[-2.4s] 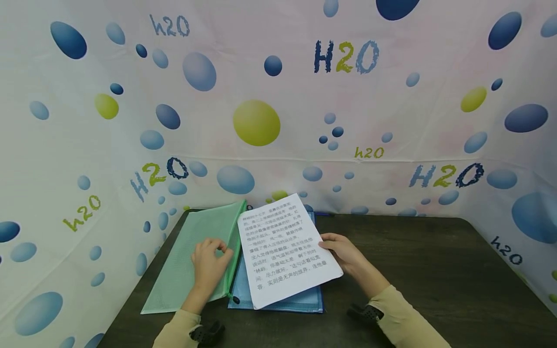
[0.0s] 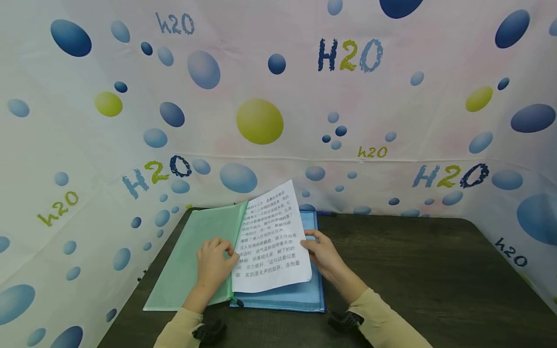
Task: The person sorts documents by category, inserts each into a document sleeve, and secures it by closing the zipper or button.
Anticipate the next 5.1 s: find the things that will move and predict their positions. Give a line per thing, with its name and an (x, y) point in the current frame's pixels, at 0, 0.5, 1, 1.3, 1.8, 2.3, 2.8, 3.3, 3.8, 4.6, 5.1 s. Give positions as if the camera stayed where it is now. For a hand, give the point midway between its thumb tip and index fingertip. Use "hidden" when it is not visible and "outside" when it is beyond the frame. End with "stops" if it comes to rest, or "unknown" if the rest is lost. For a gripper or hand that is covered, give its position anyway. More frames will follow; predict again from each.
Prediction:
white printed paper sheet: (271, 242) (267, 243) (256, 245) (248, 246) (243, 244) (237, 239) (226, 237) (211, 247) (208, 247) stops
left hand: (230, 258) (231, 258) (233, 257) (234, 256) (234, 255) (236, 256) (238, 256) (239, 253) (236, 251) (233, 246) (233, 246)
right hand: (300, 239) (296, 243) (285, 245) (276, 247) (265, 248) (258, 249) (249, 250) (241, 253) (240, 251) (246, 260) (242, 268)

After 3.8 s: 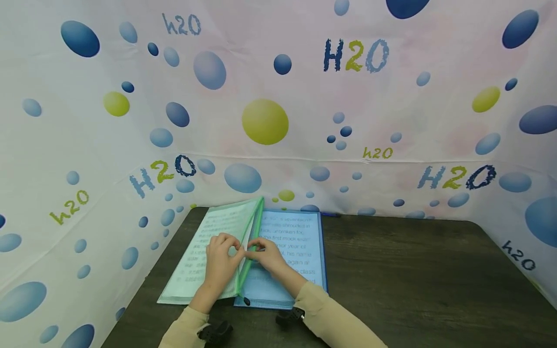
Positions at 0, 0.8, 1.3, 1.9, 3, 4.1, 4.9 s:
left hand: (241, 251) (238, 246) (237, 245) (237, 246) (208, 251) (232, 281) (228, 284)
right hand: (244, 251) (250, 260) (246, 268) (242, 277) (243, 275) stops

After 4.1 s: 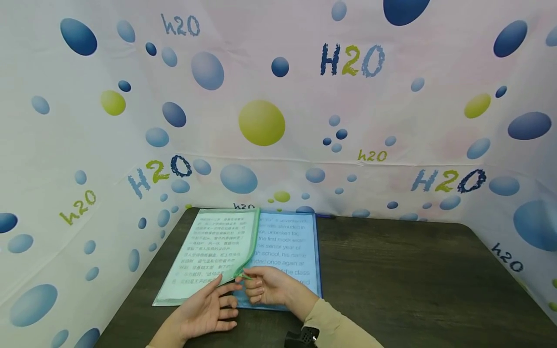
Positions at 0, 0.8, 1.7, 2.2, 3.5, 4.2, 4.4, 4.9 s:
white printed paper sheet: (211, 251) (208, 247) (204, 250) stops
left hand: (228, 282) (224, 285) (218, 289) (220, 294) (219, 295) (220, 295) (220, 295) (215, 295)
right hand: (239, 276) (239, 272) (243, 245) (245, 232) (248, 212) (250, 205) (252, 203) (256, 199)

